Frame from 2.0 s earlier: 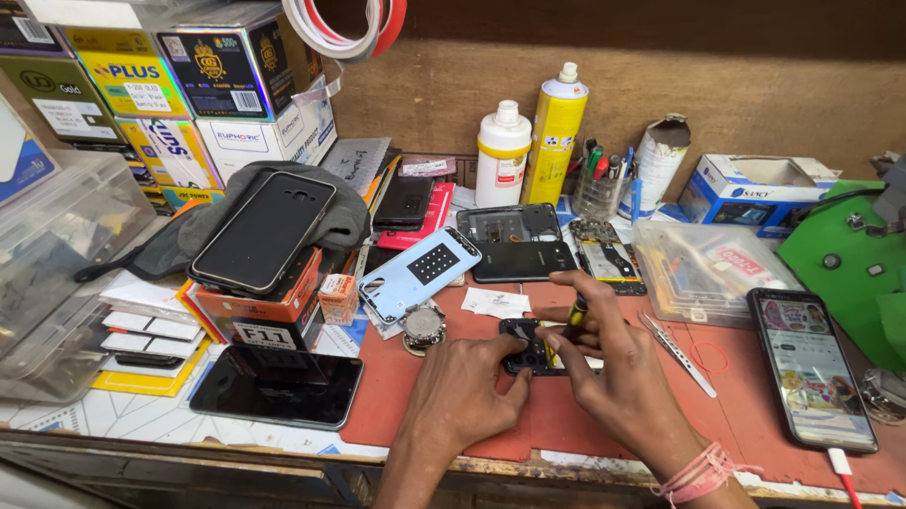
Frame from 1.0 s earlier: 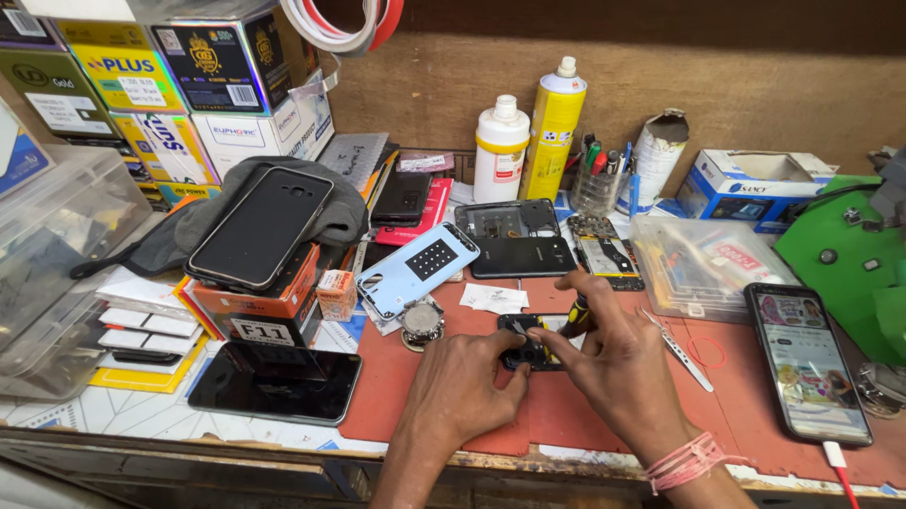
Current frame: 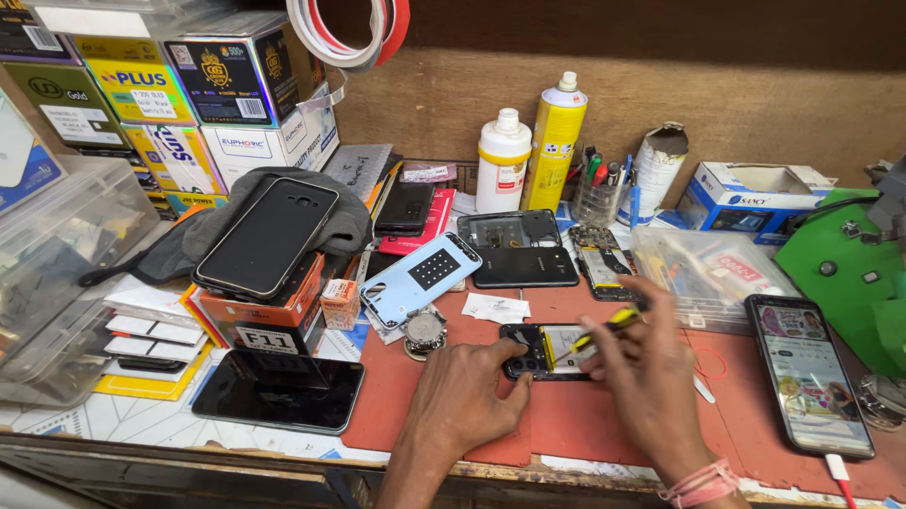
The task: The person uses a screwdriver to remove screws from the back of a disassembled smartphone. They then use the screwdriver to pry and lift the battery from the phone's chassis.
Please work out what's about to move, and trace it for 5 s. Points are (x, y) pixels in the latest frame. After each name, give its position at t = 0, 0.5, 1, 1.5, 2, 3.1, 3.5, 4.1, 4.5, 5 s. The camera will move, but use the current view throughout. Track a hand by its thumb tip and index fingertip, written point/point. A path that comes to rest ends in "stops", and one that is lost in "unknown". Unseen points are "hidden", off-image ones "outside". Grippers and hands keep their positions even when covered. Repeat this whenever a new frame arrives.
yellow and black screwdriver: (606, 329) (606, 338) (595, 304) (581, 323) (569, 321) (544, 332) (548, 329) (557, 328) (573, 324) (643, 310)
left hand: (526, 378)/(518, 352) (393, 321)/(407, 310) (377, 322)/(394, 312) (387, 320)/(403, 312) (397, 319)/(410, 313) (431, 318)/(440, 319) (444, 323)/(451, 321) (495, 348)/(488, 338) (483, 341)/(481, 339) (522, 360)/(516, 341)
right hand: (589, 327)/(623, 282) (633, 325)/(637, 321) (625, 319)/(615, 305) (629, 320)/(620, 313) (580, 323)/(596, 292) (553, 330)/(574, 309) (562, 327)/(585, 308) (577, 325)/(597, 309) (592, 324)/(610, 306) (655, 315)/(686, 294)

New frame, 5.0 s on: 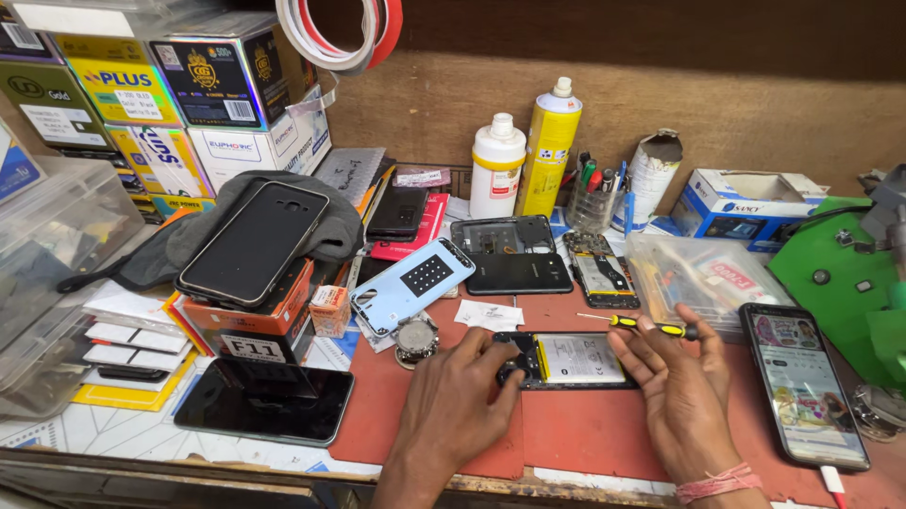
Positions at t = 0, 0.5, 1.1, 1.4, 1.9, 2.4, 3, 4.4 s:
yellow and black screwdriver: (637, 324) (603, 336) (597, 335) (596, 336) (594, 338) (595, 339) (622, 334) (594, 330)
left hand: (517, 374)/(510, 355) (525, 398)/(507, 333) (526, 398)/(507, 351) (526, 399)/(508, 352) (526, 398)/(508, 352) (527, 397)/(524, 346) stops
right hand: (649, 329)/(680, 309) (610, 340)/(642, 303) (600, 333)/(632, 304) (600, 335)/(631, 306) (600, 338)/(629, 308) (600, 337)/(629, 307) (627, 331)/(670, 306) (582, 339)/(630, 288)

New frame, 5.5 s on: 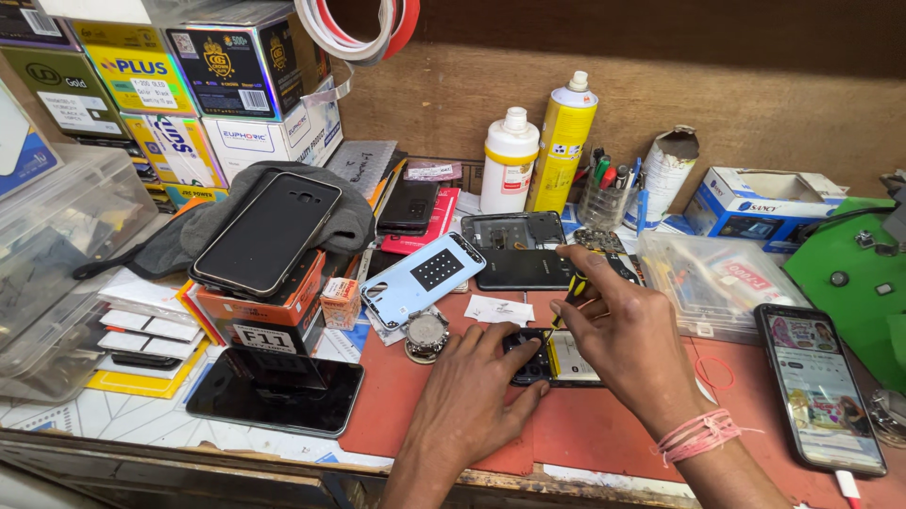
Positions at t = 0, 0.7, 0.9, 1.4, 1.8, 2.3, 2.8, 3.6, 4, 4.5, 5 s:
left hand: (540, 390)/(532, 344) (538, 392)/(531, 343) (542, 390)/(525, 330) (541, 390)/(499, 306) (541, 391)/(499, 309) (542, 389)/(500, 308) (544, 391)/(501, 309) stops
right hand: (561, 308)/(565, 248) (553, 309)/(560, 237) (551, 308)/(558, 245) (554, 313)/(551, 241) (545, 305)/(555, 241) (548, 318)/(558, 262) (547, 311)/(562, 242) (558, 317)/(552, 256) (546, 315)/(569, 273) (565, 310)/(581, 260) (549, 314)/(574, 271)

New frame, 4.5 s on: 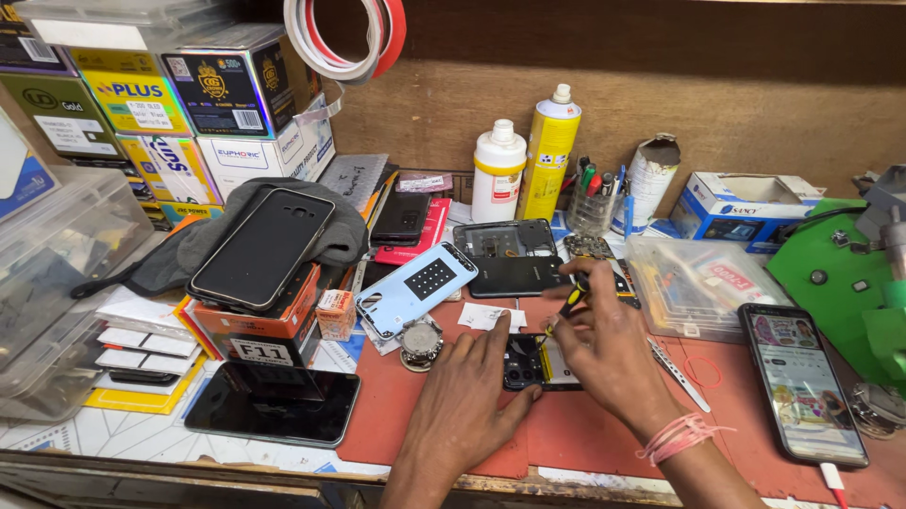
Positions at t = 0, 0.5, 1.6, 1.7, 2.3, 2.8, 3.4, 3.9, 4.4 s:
yellow and black screwdriver: (569, 304) (560, 306) (575, 335) (577, 334) (571, 334) (545, 335) (547, 337) (554, 335) (582, 340)
left hand: (533, 395)/(494, 316) (533, 395)/(498, 315) (449, 335)/(461, 331) (465, 346)/(476, 341) (486, 368)/(485, 351) (483, 367)/(474, 328) (482, 367)/(475, 329) (482, 368)/(475, 332) (506, 375)/(487, 335)
right hand: (552, 315)/(565, 266) (537, 319)/(560, 276) (594, 328)/(608, 326) (595, 331)/(617, 318) (572, 337)/(608, 309) (549, 343)/(573, 300) (551, 343)/(576, 300) (560, 338)/(592, 300) (586, 336)/(621, 312)

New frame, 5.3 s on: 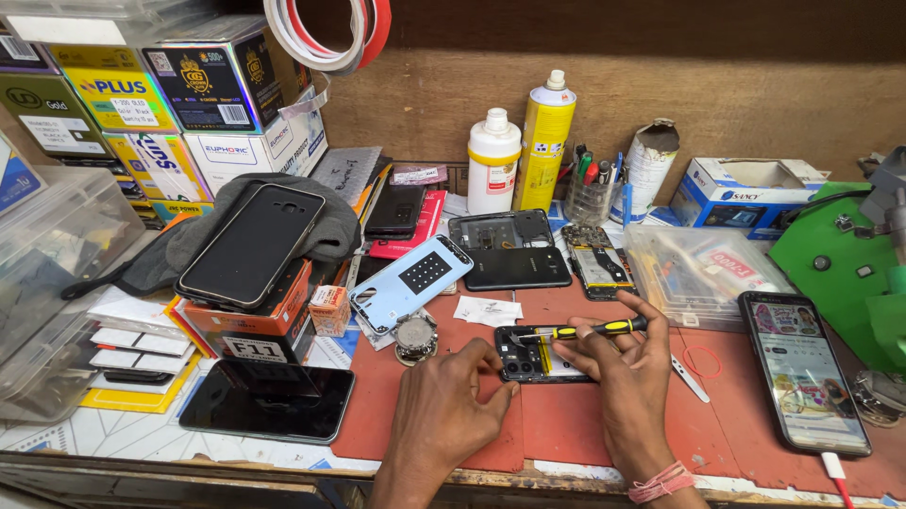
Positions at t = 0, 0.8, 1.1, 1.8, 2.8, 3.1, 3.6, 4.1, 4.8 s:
yellow and black screwdriver: (586, 329) (580, 336) (579, 336) (580, 336) (580, 336) (576, 333) (574, 332) (563, 325) (527, 301)
left hand: (513, 392)/(493, 370) (490, 385)/(485, 355) (491, 384)/(485, 356) (493, 384)/(485, 355) (500, 386)/(506, 350) (497, 386)/(506, 349) stops
right hand: (583, 327)/(619, 297) (585, 336)/(612, 302) (585, 335)/(613, 302) (585, 335)/(612, 303) (572, 336)/(607, 296) (557, 340)/(606, 284) (560, 339)/(612, 277) (547, 334)/(581, 273) (533, 319)/(510, 238)

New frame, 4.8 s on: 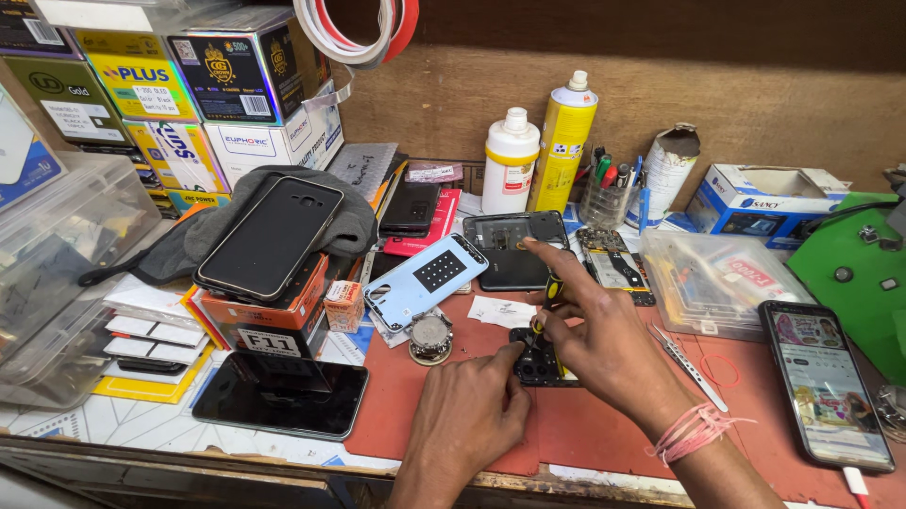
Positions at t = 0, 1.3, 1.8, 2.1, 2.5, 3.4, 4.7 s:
yellow and black screwdriver: (548, 303) (566, 310) (576, 309) stops
left hand: (514, 386)/(515, 350) (517, 385)/(516, 348) (553, 400)/(519, 299) (553, 396)/(515, 296) stops
right hand: (553, 321)/(532, 238) (545, 326)/(590, 259) (559, 327)/(601, 260) (575, 321)/(615, 256) (572, 319)/(612, 256) (552, 324)/(599, 259) (554, 325)/(606, 258)

